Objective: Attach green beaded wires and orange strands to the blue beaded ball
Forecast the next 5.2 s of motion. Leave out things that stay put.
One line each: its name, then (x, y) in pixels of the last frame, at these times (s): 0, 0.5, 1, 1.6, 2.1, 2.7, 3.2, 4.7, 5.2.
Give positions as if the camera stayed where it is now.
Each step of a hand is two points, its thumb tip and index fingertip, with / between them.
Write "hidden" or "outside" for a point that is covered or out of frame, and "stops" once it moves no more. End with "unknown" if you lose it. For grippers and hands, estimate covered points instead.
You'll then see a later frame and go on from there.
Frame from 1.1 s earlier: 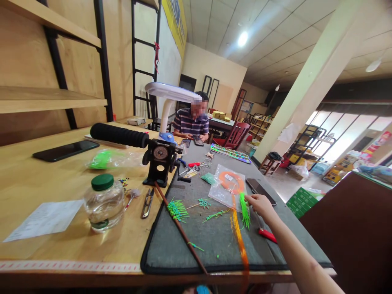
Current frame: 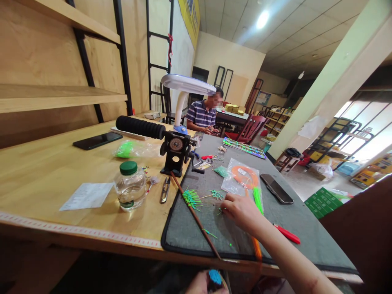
blue beaded ball: hidden (214, 278) (214, 280) (213, 281) (217, 287) (216, 284) (216, 284) outside outside
right hand: (226, 208)/(224, 211) (227, 207)/(224, 210) (256, 185)/(256, 190) (263, 265)/(257, 263) (258, 279)/(255, 272) (249, 251)/(247, 257) (250, 256)/(250, 264) outside unknown

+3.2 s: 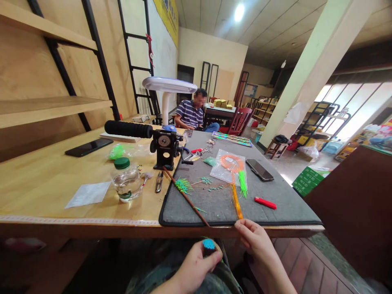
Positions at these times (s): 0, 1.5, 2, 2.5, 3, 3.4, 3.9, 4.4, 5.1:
blue beaded ball: (209, 246) (212, 252) (219, 248) (226, 244) (226, 244) (221, 239) (215, 237) (216, 237) (219, 239)
single thin green wire: hidden hidden hidden (215, 228) (217, 229) (215, 228) (219, 224) (219, 225) (220, 222)
left hand: (225, 251)/(219, 259) (231, 269)/(227, 278) unknown
right hand: (234, 222)/(237, 229) (229, 265)/(220, 251) unknown

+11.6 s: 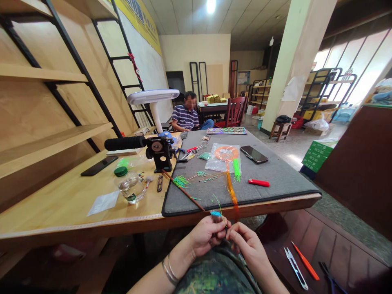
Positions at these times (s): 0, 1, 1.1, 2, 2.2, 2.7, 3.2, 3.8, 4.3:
blue beaded ball: (216, 215) (216, 215) (216, 215) (216, 215) (216, 214) (219, 210) (220, 208) (220, 197) (219, 194)
single thin green wire: (217, 200) (217, 200) (217, 200) (217, 200) (217, 200) (219, 193) (220, 191) (221, 185) (221, 183)
left hand: (229, 222)/(229, 227) (229, 221)/(229, 226) (229, 221)/(229, 226) (230, 223)/(230, 227) (231, 221)/(230, 225) (234, 213)/(231, 219) (234, 211)/(231, 217) (234, 201)/(230, 206) (232, 197)/(230, 203)
right hand: (230, 229)/(230, 240) (229, 229)/(230, 240) (229, 229)/(230, 240) (229, 229)/(230, 239) (229, 226)/(230, 236) (234, 220)/(230, 225) (230, 217)/(230, 223) (230, 211)/(229, 211) (231, 207)/(229, 209)

